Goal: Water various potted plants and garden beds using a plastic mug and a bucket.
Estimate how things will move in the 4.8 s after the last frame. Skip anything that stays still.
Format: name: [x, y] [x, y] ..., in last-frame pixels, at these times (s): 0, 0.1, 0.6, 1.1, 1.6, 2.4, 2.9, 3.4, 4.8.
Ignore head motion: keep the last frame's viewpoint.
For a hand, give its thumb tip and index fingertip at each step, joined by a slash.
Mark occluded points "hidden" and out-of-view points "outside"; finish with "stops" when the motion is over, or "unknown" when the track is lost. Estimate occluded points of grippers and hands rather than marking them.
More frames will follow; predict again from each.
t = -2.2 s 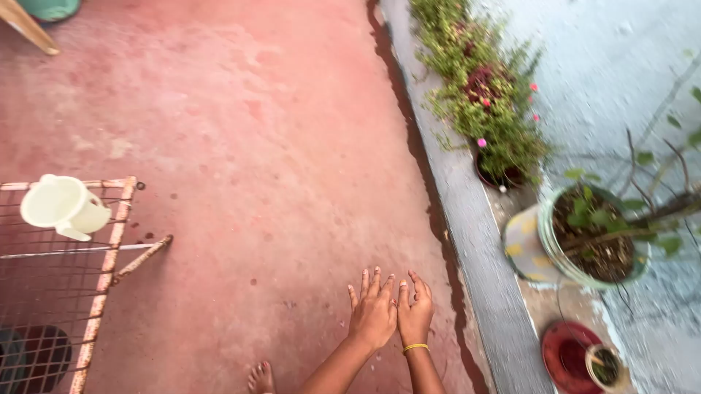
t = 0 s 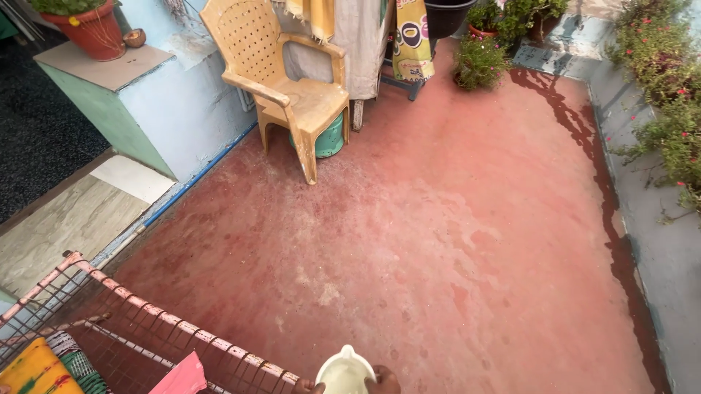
white plastic mug: [346, 377] [366, 365] [523, 319] [642, 272] [616, 194] [583, 111] [595, 82] [592, 63] [580, 7]
left hand: [319, 384]/[309, 386] [341, 364]/[333, 367] [468, 314]/[464, 322] [553, 268]/[548, 273] [543, 206]/[540, 210] [535, 134]/[534, 137] [543, 114]/[541, 117] [547, 92]/[545, 96] [546, 36]/[544, 39]
right hand: [369, 379]/[372, 369] [389, 356]/[389, 350] [525, 301]/[520, 299] [621, 259]/[615, 256] [596, 205]/[588, 204] [571, 142]/[558, 145] [591, 104]/[580, 106] [585, 85]/[572, 88] [572, 43]/[562, 50]

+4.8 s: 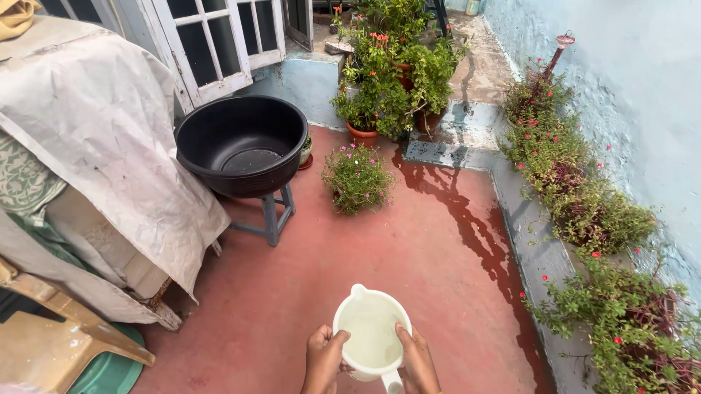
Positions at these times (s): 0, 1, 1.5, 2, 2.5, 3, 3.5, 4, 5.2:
white plastic mug: [372, 333] [358, 246] [307, 332] outside outside outside outside hidden hidden
left hand: [345, 332]/[341, 341] [339, 261]/[340, 267] [291, 364]/[294, 371] outside outside outside outside unknown
right hand: [399, 325]/[392, 320] [375, 227]/[365, 228] [319, 299]/[309, 299] outside outside outside outside outside unknown

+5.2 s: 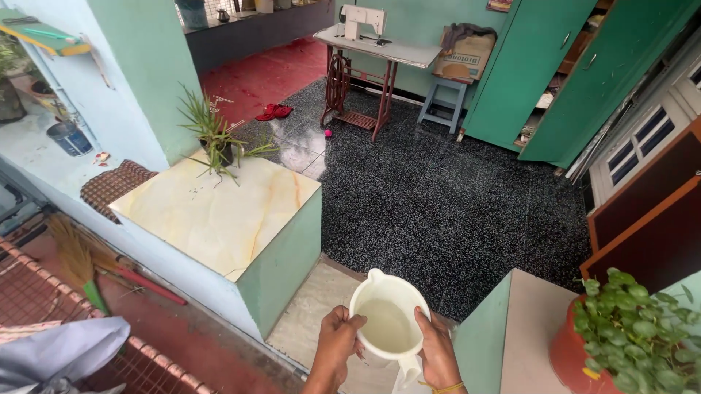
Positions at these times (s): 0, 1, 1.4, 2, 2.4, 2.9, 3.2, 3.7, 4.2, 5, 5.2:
white plastic mug: [389, 317] [386, 131] [359, 97] [334, 46] [315, 32] [284, 18] [278, 10] outside outside outside outside
left hand: [362, 317]/[358, 323] [371, 126]/[370, 130] [347, 95]/[346, 97] [325, 44]/[324, 48] [306, 33]/[306, 36] [277, 15]/[276, 18] [270, 6]/[270, 9] outside outside outside outside
right hand: [418, 312]/[408, 307] [402, 125]/[395, 131] [372, 90]/[367, 96] [342, 41]/[337, 47] [322, 24]/[317, 29] [293, 16]/[288, 20] [286, 7]/[281, 11] outside outside outside outside

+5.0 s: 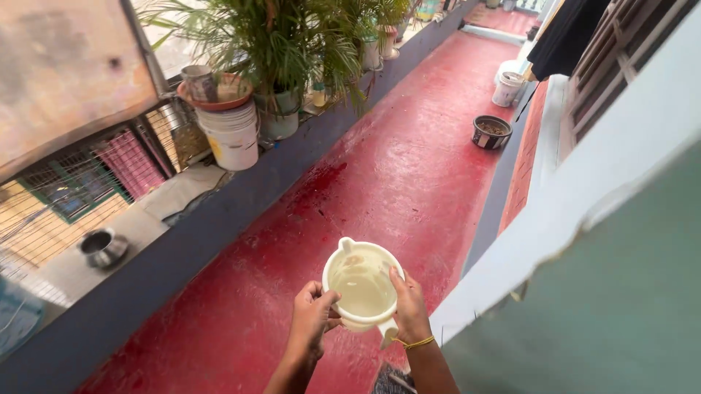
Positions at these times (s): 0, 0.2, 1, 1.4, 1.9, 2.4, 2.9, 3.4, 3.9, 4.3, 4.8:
white plastic mug: [363, 286] [367, 234] [395, 143] [416, 111] [424, 91] [432, 68] [433, 46] [411, 35] [393, 32] [379, 38] [362, 47]
left hand: [337, 294]/[331, 295] [343, 236]/[340, 237] [378, 140]/[374, 140] [402, 111]/[399, 112] [413, 91]/[410, 92] [423, 70]/[421, 70] [427, 47]/[425, 48] [403, 38]/[405, 40] [386, 33]/[390, 35] [370, 38]/[372, 40] [344, 45]/[343, 49]
right hand: [393, 270]/[380, 265] [394, 224]/[384, 220] [417, 140]/[410, 139] [433, 107]/[426, 107] [438, 87]/[432, 89] [443, 63]/[436, 66] [441, 41]/[435, 44] [416, 29]/[411, 31] [389, 23]/[385, 26] [373, 24]/[367, 29] [364, 28]/[358, 32]

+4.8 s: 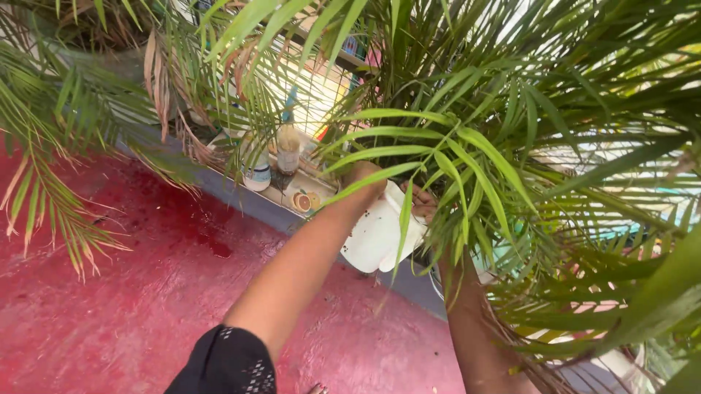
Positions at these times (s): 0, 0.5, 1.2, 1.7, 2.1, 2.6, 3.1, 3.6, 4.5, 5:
white plastic mug: [383, 230] [394, 210] [390, 192] [393, 187] [395, 177] [393, 178] [363, 249] [171, 357] outside outside
left hand: [381, 182]/[376, 183] [387, 137]/[385, 135] [411, 136]/[416, 141] [434, 159]/[440, 157] [443, 161]/[447, 152] [438, 158]/[445, 150] [343, 252]/[332, 228] [138, 369]/[134, 378] outside outside
right hand: [429, 218]/[411, 203] [410, 210]/[404, 190] [410, 208]/[419, 182] [428, 205]/[431, 179] [437, 194]/[430, 171] [447, 186]/[427, 165] [390, 238]/[394, 212] [189, 322]/[188, 287] outside outside

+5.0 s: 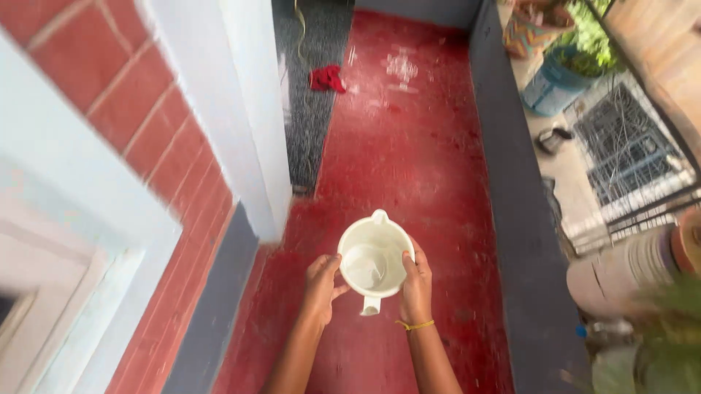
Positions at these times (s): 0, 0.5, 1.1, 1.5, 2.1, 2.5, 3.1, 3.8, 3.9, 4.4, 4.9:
white plastic mug: [376, 257] [372, 121] [364, 25] outside outside outside outside outside outside outside outside
left hand: [338, 255]/[341, 264] [343, 120]/[346, 125] [340, 30]/[342, 35] outside outside outside outside outside outside outside outside
right hand: [406, 253]/[402, 238] [397, 110]/[391, 105] [383, 11]/[377, 10] outside outside outside outside outside outside outside outside

